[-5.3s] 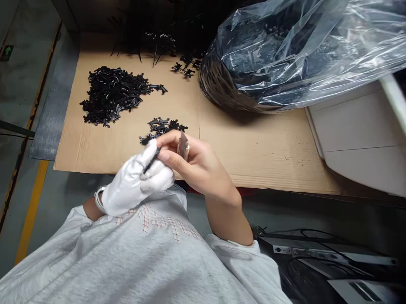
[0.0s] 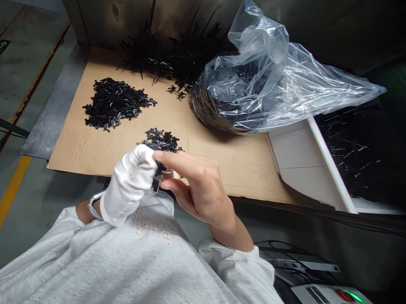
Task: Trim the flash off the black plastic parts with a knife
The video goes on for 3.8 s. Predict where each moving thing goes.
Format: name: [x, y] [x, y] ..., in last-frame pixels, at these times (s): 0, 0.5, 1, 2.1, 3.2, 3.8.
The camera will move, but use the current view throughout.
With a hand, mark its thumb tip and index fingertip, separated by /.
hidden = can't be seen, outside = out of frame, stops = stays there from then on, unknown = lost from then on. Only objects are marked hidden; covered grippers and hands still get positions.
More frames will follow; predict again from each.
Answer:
metal utility knife: [166, 174] [187, 163] [195, 151] [167, 117] [188, 130] [172, 161]
black plastic part: hidden [153, 164] [159, 159] hidden hidden hidden
black plastic part: hidden hidden hidden hidden [146, 137] [161, 159]
right hand: [157, 184]/[140, 161] [166, 168]/[155, 146] [163, 151]/[174, 162] [159, 121]/[161, 122] [160, 130]/[153, 135] [163, 166]/[154, 137]

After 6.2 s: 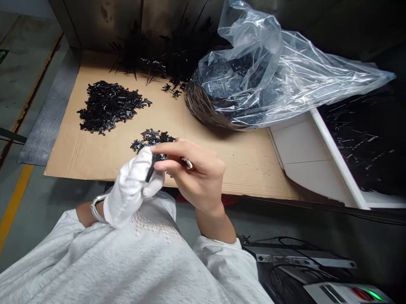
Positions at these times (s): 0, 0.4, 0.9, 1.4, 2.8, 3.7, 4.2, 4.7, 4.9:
metal utility knife: [185, 162] [185, 155] [185, 159] [162, 167] [139, 115] [174, 151] [150, 164] [148, 167] [151, 171]
black plastic part: [152, 166] [150, 164] [156, 166] [142, 172] hidden hidden hidden hidden hidden
black plastic part: hidden hidden hidden hidden hidden [148, 155] [145, 161] [142, 168] [143, 168]
right hand: [155, 161]/[150, 155] [156, 155]/[157, 161] [167, 159]/[162, 163] [160, 171]/[153, 170] [135, 116]/[134, 116] [153, 158]/[149, 146] [144, 168]/[135, 142] [144, 173]/[132, 152] [144, 177]/[133, 151]

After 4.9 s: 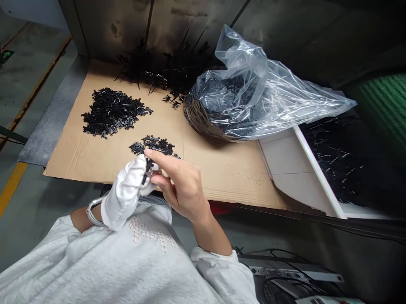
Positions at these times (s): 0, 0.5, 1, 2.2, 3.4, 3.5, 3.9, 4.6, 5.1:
metal utility knife: [156, 172] [155, 171] [189, 157] [174, 131] [156, 140] [165, 143] [162, 163] [156, 168] [179, 163]
black plastic part: hidden hidden hidden hidden [136, 144] [143, 148] [149, 155] [149, 166] [149, 165]
right hand: [150, 178]/[140, 153] [152, 175]/[141, 158] [163, 153]/[150, 156] [174, 135]/[164, 134] [131, 149]/[141, 149] [133, 153]/[147, 153] [155, 168]/[147, 143] [152, 172]/[139, 153] [152, 169]/[143, 151]

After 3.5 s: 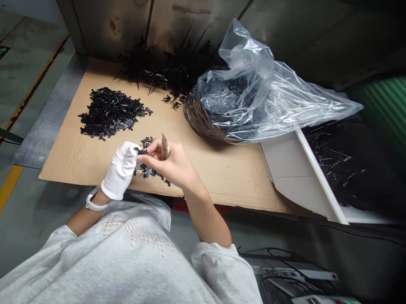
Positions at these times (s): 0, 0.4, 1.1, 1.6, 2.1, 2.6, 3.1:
metal utility knife: [164, 148] [162, 170] [155, 175] [179, 170] [183, 164] [188, 165] [185, 167]
black plastic part: [141, 152] [147, 160] [148, 172] [148, 170] [154, 168] [153, 169] [155, 165]
left hand: [138, 147]/[140, 154] [152, 158]/[144, 176] [153, 162]/[144, 189] [157, 170]/[146, 181] [154, 156]/[136, 189] [161, 163]/[137, 192] [152, 159]/[145, 174]
right hand: [131, 158]/[146, 157] [154, 176]/[146, 148] [151, 180]/[138, 159] [151, 177]/[142, 157] [156, 163]/[148, 159] [163, 164]/[162, 175] [175, 171]/[155, 165]

